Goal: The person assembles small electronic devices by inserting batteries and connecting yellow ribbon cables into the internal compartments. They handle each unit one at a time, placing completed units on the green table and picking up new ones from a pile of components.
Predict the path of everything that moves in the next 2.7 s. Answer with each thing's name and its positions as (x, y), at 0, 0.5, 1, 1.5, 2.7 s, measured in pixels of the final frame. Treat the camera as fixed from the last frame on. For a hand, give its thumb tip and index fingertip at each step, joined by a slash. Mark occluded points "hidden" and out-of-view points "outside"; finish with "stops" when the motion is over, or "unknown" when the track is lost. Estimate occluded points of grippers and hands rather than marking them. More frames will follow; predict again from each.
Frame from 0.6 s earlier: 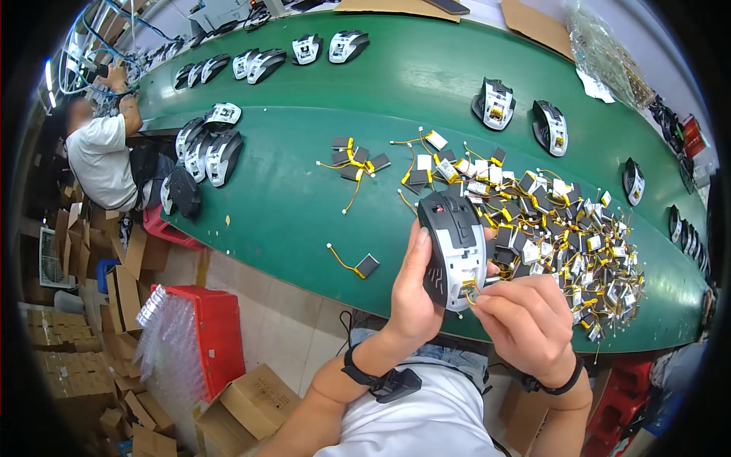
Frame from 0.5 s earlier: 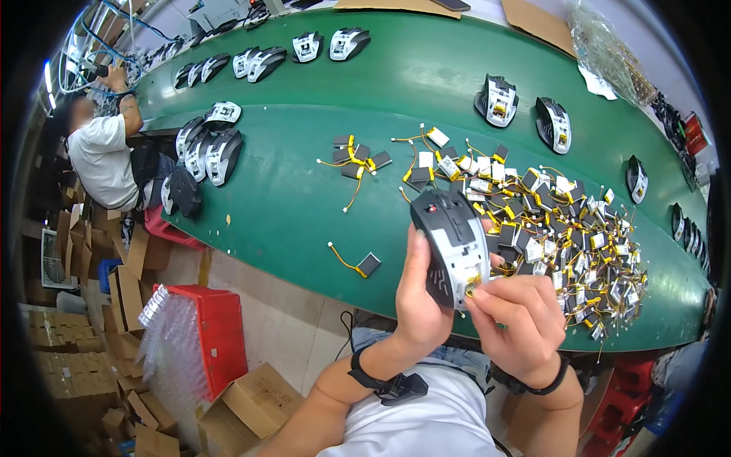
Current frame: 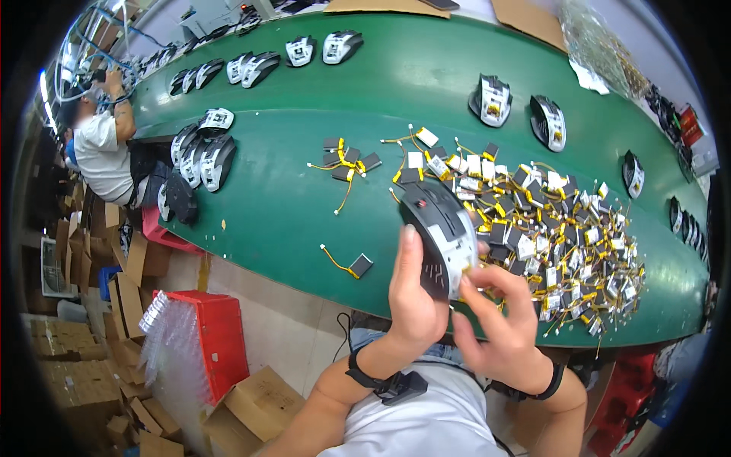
black and white computer mouse: (441, 238) (446, 246) (438, 219) (452, 86) (452, 86)
black and white computer mouse: (342, 46) (342, 46) (342, 46) (342, 46) (370, 9)
left hand: (399, 232)/(447, 206) (403, 232)/(456, 208) (393, 184)/(455, 174) (414, 81)/(411, 78) (396, 10)/(376, 13)
right hand: (467, 314)/(464, 287) (477, 328)/(472, 309) (527, 302)/(527, 287) (526, 284)/(530, 270) (490, 137)/(488, 127)

